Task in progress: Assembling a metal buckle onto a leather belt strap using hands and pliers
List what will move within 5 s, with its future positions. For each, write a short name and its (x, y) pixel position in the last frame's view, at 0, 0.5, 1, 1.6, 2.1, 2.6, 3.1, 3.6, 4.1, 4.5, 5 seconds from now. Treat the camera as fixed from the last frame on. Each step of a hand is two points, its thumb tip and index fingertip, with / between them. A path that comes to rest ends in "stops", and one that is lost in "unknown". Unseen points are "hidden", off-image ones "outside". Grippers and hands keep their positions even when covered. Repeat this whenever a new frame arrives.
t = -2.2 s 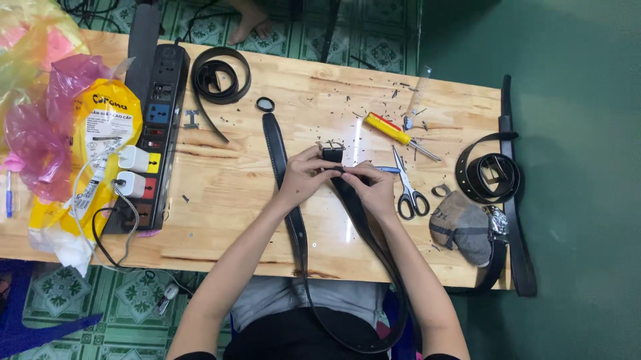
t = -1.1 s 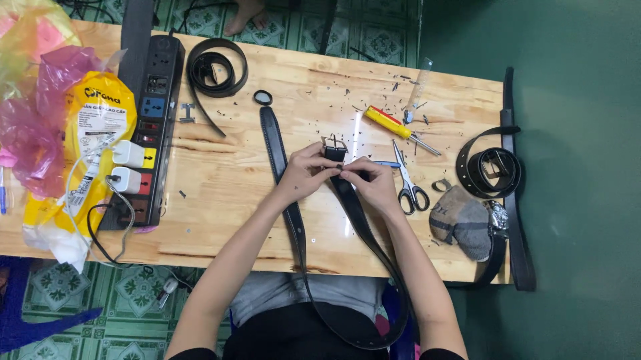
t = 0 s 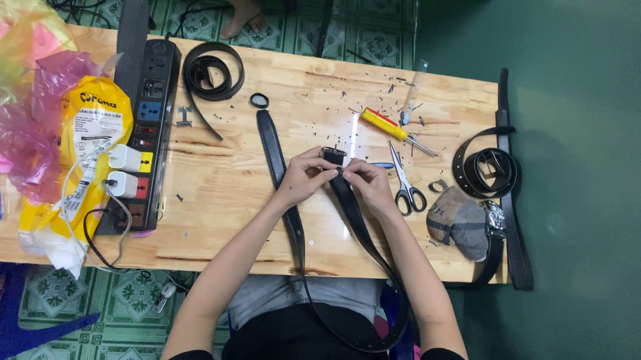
right hand: (344, 172)/(341, 175) (341, 167)/(341, 166) (348, 169)/(344, 172) (354, 162)/(350, 165) (353, 164)/(351, 163) (344, 166)/(345, 160) (340, 169)/(345, 155) (339, 168)/(341, 163) stops

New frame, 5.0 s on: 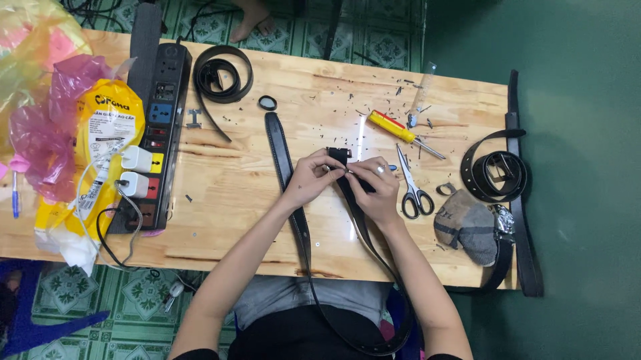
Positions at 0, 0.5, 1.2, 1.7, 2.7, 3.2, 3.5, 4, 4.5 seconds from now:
right hand: (346, 171)/(346, 166) (348, 172)/(345, 168) (353, 171)/(345, 169) (362, 165)/(355, 162) (386, 155)/(382, 149) (371, 159)/(368, 153) (349, 168)/(347, 164) stops

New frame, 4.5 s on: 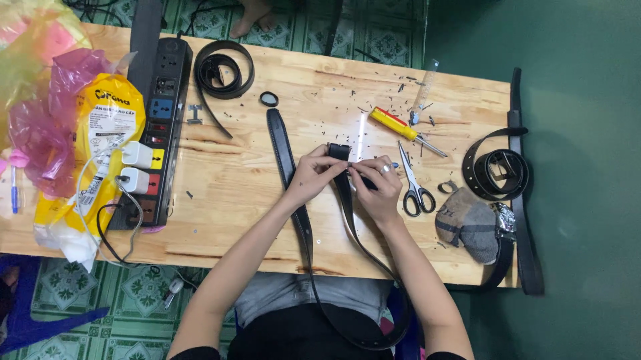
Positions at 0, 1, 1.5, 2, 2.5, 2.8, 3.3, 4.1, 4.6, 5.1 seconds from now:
left hand: (343, 163)/(346, 163) (349, 171)/(354, 164) (349, 172)/(355, 164) (351, 174)/(351, 169) (348, 169)/(348, 165) (350, 171)/(352, 167) (344, 174)/(345, 167) (345, 174)/(345, 170) (347, 169)/(349, 169) (336, 156)/(341, 158)
right hand: (351, 165)/(350, 164) (355, 169)/(357, 172) (357, 169)/(359, 174) (355, 172)/(358, 176) (353, 168)/(352, 164) (350, 172)/(349, 164) (346, 175)/(347, 171) (347, 174)/(349, 175) (355, 173)/(354, 178) (355, 170)/(353, 171)

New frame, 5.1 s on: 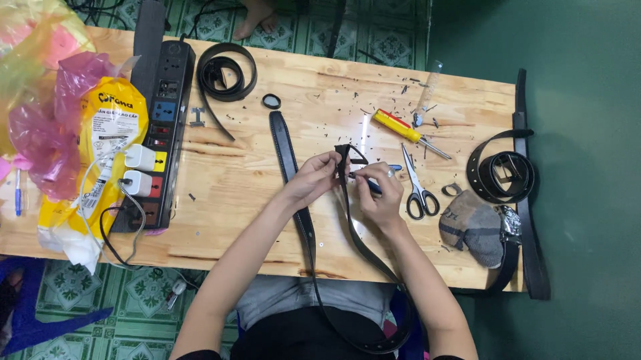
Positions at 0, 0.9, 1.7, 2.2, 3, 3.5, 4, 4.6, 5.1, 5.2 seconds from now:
black leather belt with metal buckle: (349, 214) (341, 211) (336, 207) (333, 205) stops
left hand: (338, 159)/(343, 161) (323, 149)/(327, 148) (317, 142)/(322, 141) stops
right hand: (357, 174)/(355, 174) (363, 168)/(362, 168) (373, 167)/(371, 181) (364, 168)/(363, 174) (351, 171)/(351, 172) (341, 178)/(347, 180) (351, 172)/(350, 171) (361, 172)/(363, 179) (341, 180)/(350, 185) (335, 181)/(346, 188)

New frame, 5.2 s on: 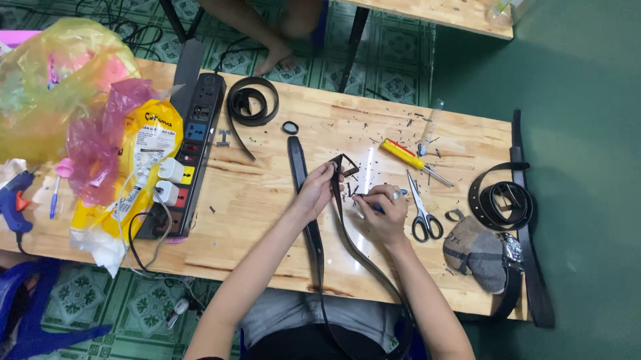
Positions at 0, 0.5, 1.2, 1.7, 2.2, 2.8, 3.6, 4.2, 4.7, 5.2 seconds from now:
small blue-grey metal clip: (422, 149) (422, 149) (422, 149) (422, 149) (422, 149) hidden hidden (363, 180) (366, 185) (367, 188)
left hand: (333, 165)/(338, 165) (334, 165)/(339, 165) (334, 165)/(338, 166) (334, 166)/(338, 168) (334, 167)/(337, 168) (334, 167)/(337, 167) (336, 167)/(340, 168) (355, 183)/(356, 182) (358, 189)/(362, 189) (361, 194)/(364, 194)
right hand: (348, 197)/(358, 204) (354, 193)/(359, 202) (356, 194)/(363, 201) (360, 191)/(358, 192) (381, 172)/(400, 164) (415, 149)/(443, 106) (395, 177)/(404, 157) (358, 191)/(365, 178) (359, 194)/(364, 184) (360, 197)/(366, 186)

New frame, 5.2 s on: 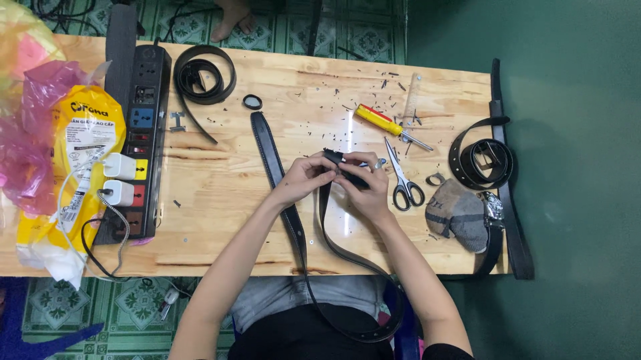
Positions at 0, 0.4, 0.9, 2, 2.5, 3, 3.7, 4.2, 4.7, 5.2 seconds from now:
left hand: (335, 172)/(339, 171) (335, 176)/(338, 171) (333, 172)/(336, 165) (333, 166)/(335, 157) (341, 176)/(341, 168) (344, 179)/(348, 170) (344, 175)/(344, 167) (340, 176)/(342, 169) (337, 169)/(340, 162) (338, 167)/(341, 161)
right hand: (333, 178)/(339, 165) (340, 173)/(341, 171) (339, 173)/(339, 172) (347, 166)/(346, 163) (347, 168)/(347, 171) (347, 171)/(348, 175) (347, 171)/(348, 175) (346, 174)/(347, 177) (344, 175)/(346, 178) (348, 166)/(353, 172)

